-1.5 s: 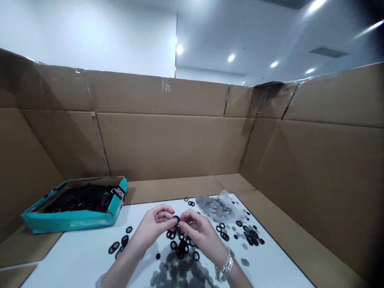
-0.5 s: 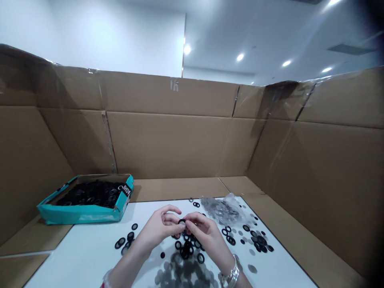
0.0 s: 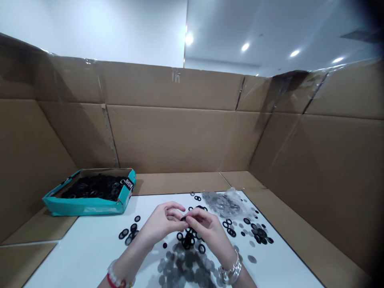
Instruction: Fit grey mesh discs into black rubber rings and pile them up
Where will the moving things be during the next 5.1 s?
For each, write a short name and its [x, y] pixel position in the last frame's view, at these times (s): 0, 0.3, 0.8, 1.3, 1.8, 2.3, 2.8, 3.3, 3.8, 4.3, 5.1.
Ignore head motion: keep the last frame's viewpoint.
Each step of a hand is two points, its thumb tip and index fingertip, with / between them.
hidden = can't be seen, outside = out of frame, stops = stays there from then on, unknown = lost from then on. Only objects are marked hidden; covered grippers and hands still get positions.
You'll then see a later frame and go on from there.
black rubber ring with mesh: [184, 218] [185, 215] [188, 214] [187, 213] [191, 216] [194, 221] [188, 216] [188, 217] [189, 217] [190, 218] [189, 221]
left hand: [192, 225]/[185, 212] [191, 219]/[184, 208] [192, 216]/[186, 206] [191, 212]/[186, 207] [195, 216]/[190, 206] [199, 221]/[195, 215] [192, 217]/[185, 216] [193, 220]/[188, 209] [194, 216]/[187, 209] [197, 218]/[190, 213] [195, 222]/[189, 212]
right hand: [186, 216]/[185, 220] [190, 213]/[187, 218] [193, 213]/[189, 216] [195, 215]/[191, 220] [192, 218]/[190, 220] [197, 219]/[194, 225] [192, 220]/[193, 223] [192, 220]/[198, 231] [195, 220]/[197, 232] [197, 220]/[199, 231] [194, 223]/[199, 235]

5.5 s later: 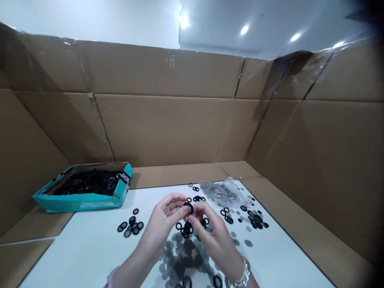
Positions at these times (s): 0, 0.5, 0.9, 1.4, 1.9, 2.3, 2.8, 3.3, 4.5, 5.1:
black rubber ring with mesh: [188, 209] [182, 208] [173, 193] [171, 192] [172, 192] [172, 193] stops
left hand: [191, 206]/[187, 200] [186, 207]/[181, 200] [176, 192]/[176, 193] [172, 189]/[170, 190] [172, 190]/[171, 193] [171, 191]/[170, 194] [175, 191]/[173, 194] [175, 193]/[175, 198] [176, 194]/[173, 192] [174, 194]/[166, 192]
right hand: [193, 214]/[192, 220] [185, 211]/[193, 221] [174, 192]/[178, 198] [174, 192]/[175, 195] [177, 192]/[179, 199] [176, 193]/[181, 200] stops

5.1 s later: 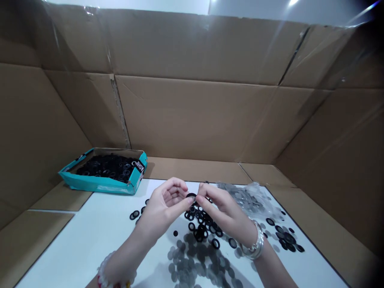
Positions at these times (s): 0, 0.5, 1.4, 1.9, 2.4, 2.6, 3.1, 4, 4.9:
black rubber ring with mesh: [191, 197] [190, 196] [191, 207] [135, 216] [130, 217] stops
black rubber ring: hidden hidden hidden hidden hidden [190, 215] [192, 188] [197, 193] [198, 197]
left hand: [196, 198]/[187, 193] [195, 195]/[188, 190] [198, 206]/[190, 198] [137, 213]/[139, 213] [181, 223]/[183, 212] [190, 221]/[192, 217] [192, 191]/[191, 193] [201, 192]/[196, 199] [199, 195]/[200, 199]
right hand: [197, 196]/[202, 210] [194, 200]/[199, 213] [192, 210]/[193, 206] [200, 261]/[196, 248] [210, 260]/[193, 258] [208, 252]/[196, 251] [198, 192]/[194, 185] [202, 193]/[209, 205] [200, 199]/[204, 204]

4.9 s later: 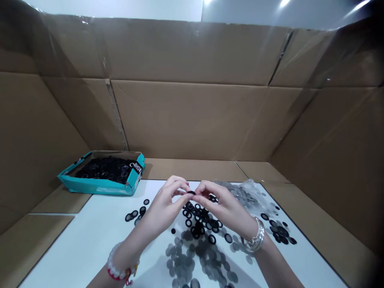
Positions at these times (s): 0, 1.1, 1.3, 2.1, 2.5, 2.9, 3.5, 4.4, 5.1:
left hand: [192, 192]/[193, 196] [190, 190]/[192, 194] [194, 190]/[192, 192] [194, 189]/[193, 196] [194, 193]/[190, 197] [194, 194]/[193, 200] [194, 196]/[188, 210] [193, 198]/[187, 207] [194, 199]/[187, 207]
right hand: [193, 195]/[197, 200] [194, 196]/[201, 205] [194, 195]/[195, 201] [193, 193]/[199, 204] [194, 191]/[198, 203] [195, 191]/[197, 202] [191, 204]/[190, 195] [192, 209]/[182, 191] [191, 204]/[196, 212]

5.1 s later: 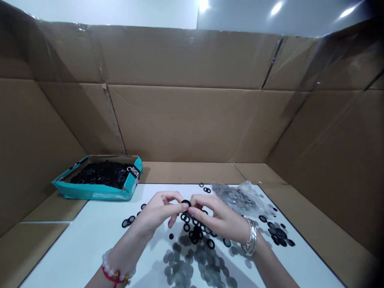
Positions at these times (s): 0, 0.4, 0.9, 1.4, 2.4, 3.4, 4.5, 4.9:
black rubber ring: hidden hidden hidden hidden hidden [193, 212] [178, 202] [182, 203]
grey mesh disc: hidden hidden hidden hidden hidden [195, 217] [180, 204] [182, 204]
left hand: [191, 204]/[184, 212] [192, 209]/[185, 215] [189, 202]/[188, 191] [192, 210]/[192, 201] [180, 230]/[182, 224] [193, 216]/[194, 213] [180, 201]/[168, 198] [185, 205]/[186, 197]
right hand: [188, 209]/[193, 217] [189, 209]/[195, 225] [189, 206]/[194, 216] [189, 215]/[188, 210] [197, 275]/[190, 277] [191, 217]/[197, 223] [181, 202]/[191, 213] [184, 205]/[186, 211]

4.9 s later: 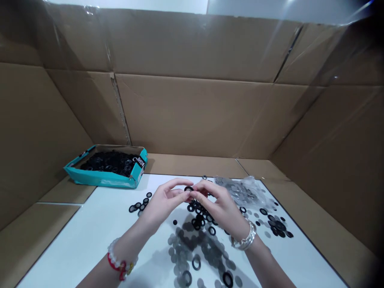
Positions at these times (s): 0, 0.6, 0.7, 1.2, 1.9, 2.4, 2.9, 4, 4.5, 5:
black rubber ring: [188, 190] [190, 192] [191, 195] [189, 194] [191, 202] [162, 199] hidden hidden hidden hidden
grey mesh disc: [188, 191] [190, 193] [191, 195] [189, 194] [191, 202] [162, 199] hidden hidden hidden hidden
left hand: [192, 192]/[192, 185] [192, 191]/[191, 193] [194, 194]/[194, 194] [193, 194]/[191, 196] [195, 202]/[192, 209] [165, 201]/[162, 200] [182, 202]/[183, 199] [199, 193]/[194, 193] [194, 189]/[191, 194] [193, 191]/[196, 191]
right hand: [191, 192]/[192, 198] [195, 198]/[196, 203] [195, 197]/[196, 204] [196, 198]/[198, 205] [194, 206]/[190, 197] [192, 240]/[194, 224] [194, 254]/[182, 249] [194, 191]/[202, 197] [196, 190]/[205, 202] [196, 193]/[200, 201]

